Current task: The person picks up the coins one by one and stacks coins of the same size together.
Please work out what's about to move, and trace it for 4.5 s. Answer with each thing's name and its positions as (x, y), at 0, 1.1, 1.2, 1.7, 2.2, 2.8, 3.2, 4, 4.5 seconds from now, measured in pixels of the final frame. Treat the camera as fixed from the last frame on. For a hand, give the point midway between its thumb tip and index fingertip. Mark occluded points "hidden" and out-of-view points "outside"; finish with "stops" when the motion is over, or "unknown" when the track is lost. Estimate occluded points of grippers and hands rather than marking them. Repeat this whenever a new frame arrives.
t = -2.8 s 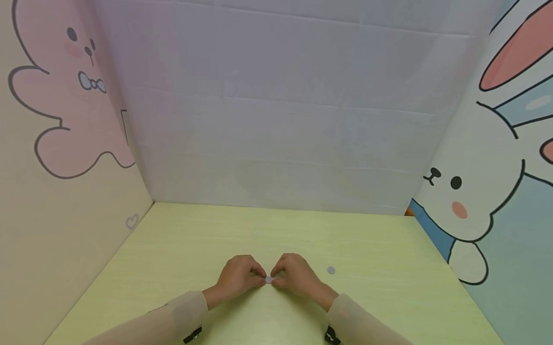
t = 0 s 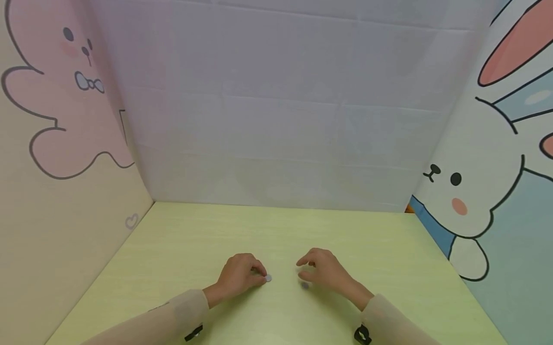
left hand: (265, 280) (266, 280) (266, 280) (266, 280) (266, 280) (266, 280) (266, 279) (280, 269) (301, 274)
right hand: (296, 271) (302, 288) (302, 287) (307, 280) (309, 278) stops

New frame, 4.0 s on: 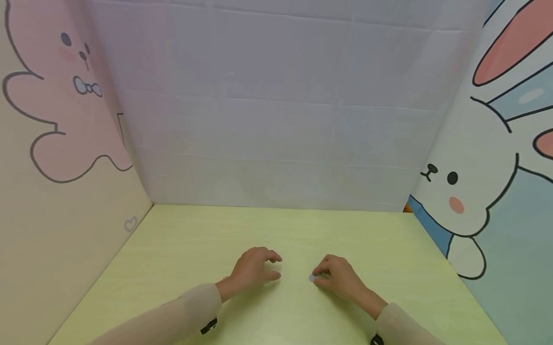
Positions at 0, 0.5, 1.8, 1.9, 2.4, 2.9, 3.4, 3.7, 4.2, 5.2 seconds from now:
left hand: (279, 270) (300, 275) (311, 279) stops
right hand: (312, 280) (312, 279) (312, 280) (312, 279) (318, 275) (331, 264) stops

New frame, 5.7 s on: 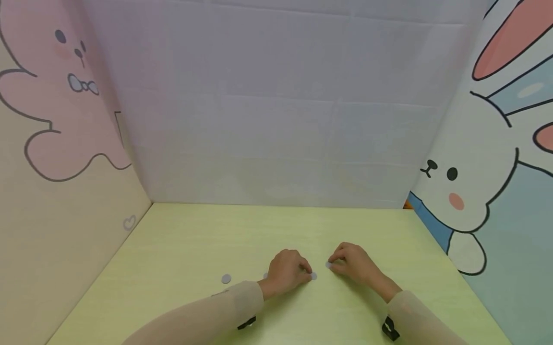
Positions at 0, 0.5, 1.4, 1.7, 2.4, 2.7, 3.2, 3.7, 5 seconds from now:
small silver coin: (329, 265) (329, 266) (317, 274) stops
right hand: (327, 265) (327, 266) (317, 275) stops

